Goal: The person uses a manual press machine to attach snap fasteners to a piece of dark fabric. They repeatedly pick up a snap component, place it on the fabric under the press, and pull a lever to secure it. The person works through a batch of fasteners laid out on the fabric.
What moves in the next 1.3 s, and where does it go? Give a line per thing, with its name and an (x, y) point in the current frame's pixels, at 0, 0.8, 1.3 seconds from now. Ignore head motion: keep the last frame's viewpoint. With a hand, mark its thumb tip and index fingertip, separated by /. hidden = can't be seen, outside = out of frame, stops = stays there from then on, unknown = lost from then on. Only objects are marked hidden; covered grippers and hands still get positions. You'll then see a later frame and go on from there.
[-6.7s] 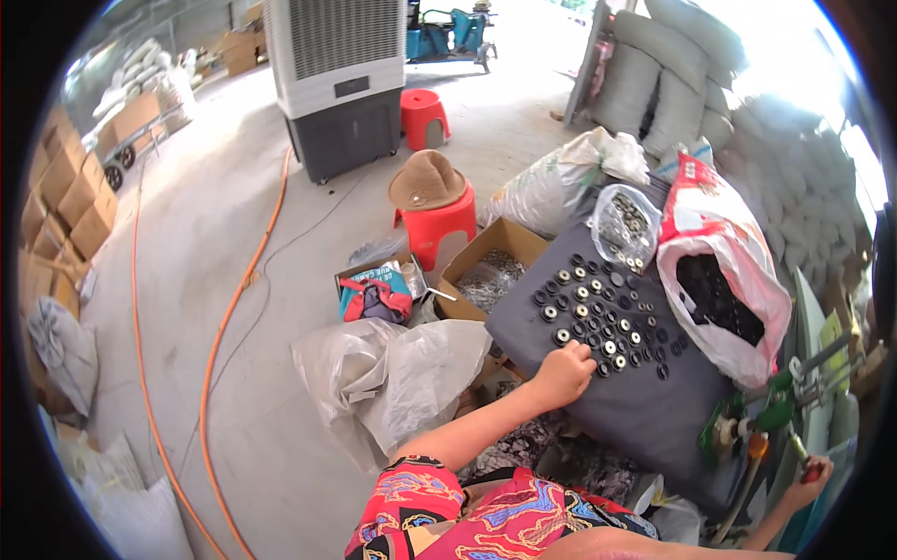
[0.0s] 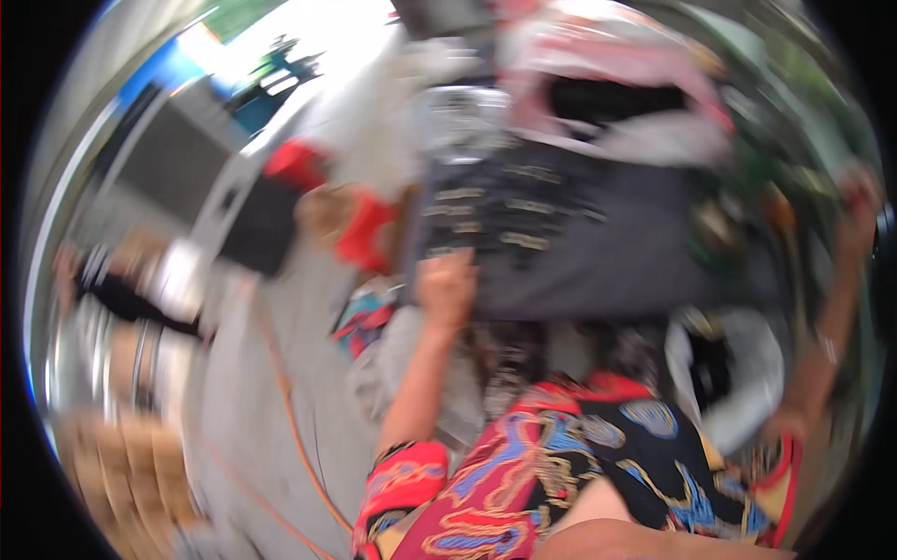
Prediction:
press lever with red knob: (827, 192) (832, 182) (823, 226)
left hand: (473, 269)/(468, 254) (719, 227)/(713, 178) (725, 226)/(711, 173)

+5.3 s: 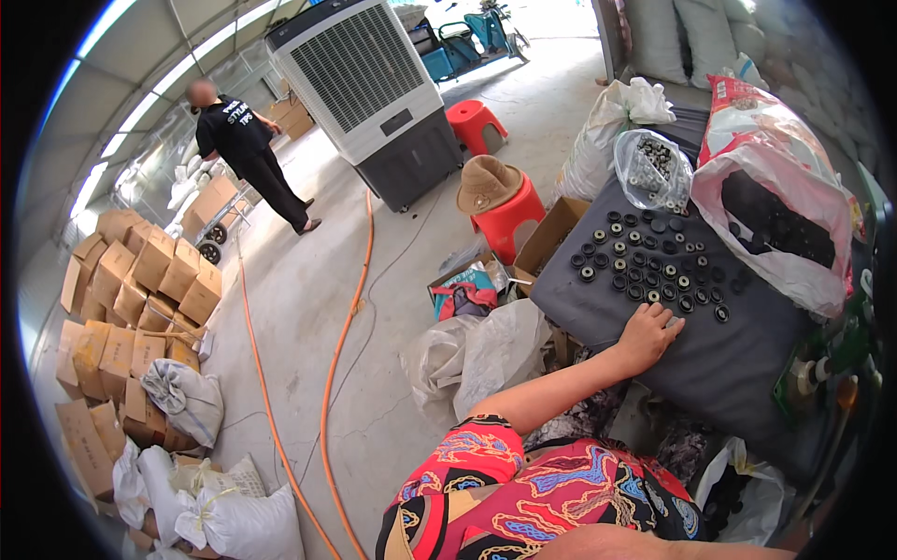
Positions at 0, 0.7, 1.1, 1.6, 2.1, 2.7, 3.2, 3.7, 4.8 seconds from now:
black round snap cap: hidden (722, 340) (800, 370) (799, 367) hidden hidden hidden hidden hidden
left hand: (671, 339)/(680, 322) (718, 353)/(735, 319) (793, 379)/(812, 334) (798, 378)/(813, 331) (713, 336)/(723, 321) (699, 343)/(715, 334) (640, 290)/(640, 275) (638, 297)/(648, 287) (645, 308)/(654, 296)

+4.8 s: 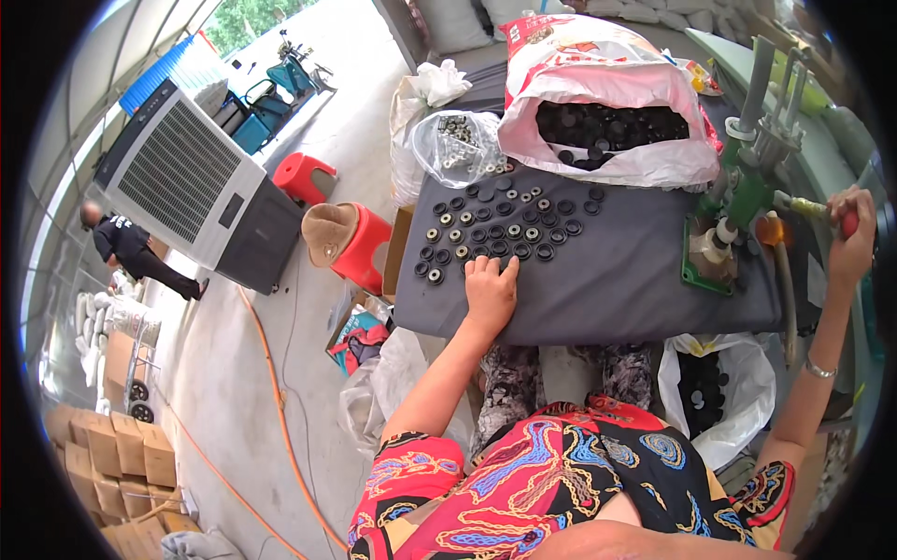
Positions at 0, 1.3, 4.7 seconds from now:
left hand: (512, 274)/(515, 259) (710, 248)/(698, 200) (448, 287)/(444, 274)

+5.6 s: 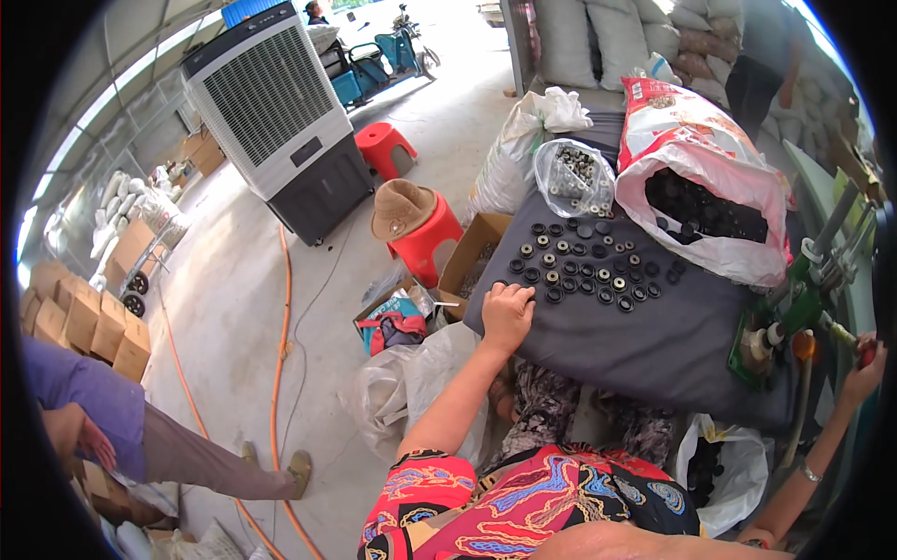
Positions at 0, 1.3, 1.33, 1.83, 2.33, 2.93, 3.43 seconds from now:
press lever with red knob: (842, 333) (847, 325) (846, 325) (837, 354) (828, 357) (846, 332) (848, 334)
left hand: (532, 305)/(532, 291) (748, 345)/(760, 304) (749, 345)/(761, 303) (755, 347)/(759, 298) (630, 312)/(638, 296) (535, 295)/(542, 281) (556, 316)/(559, 301)

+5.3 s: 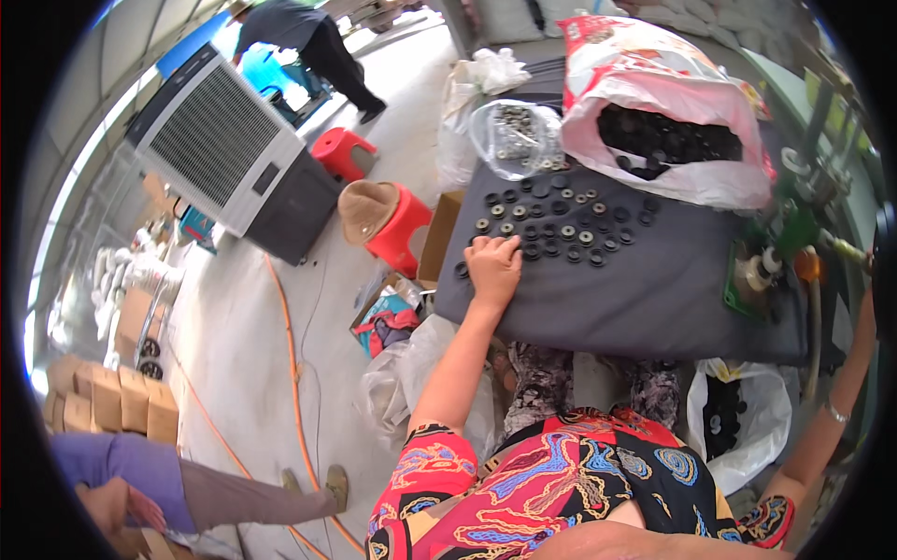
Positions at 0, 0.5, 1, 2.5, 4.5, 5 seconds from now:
press lever with red knob: hidden hidden (858, 251) (825, 296) hidden hidden
black round snap cap: (462, 270) (462, 270) (462, 270) (462, 270) (462, 270) (484, 250)
left hand: (519, 253)/(517, 239) (519, 256)/(516, 242) (516, 250)/(516, 243) (733, 277)/(737, 235) (513, 246)/(514, 230) (476, 227)/(474, 217)

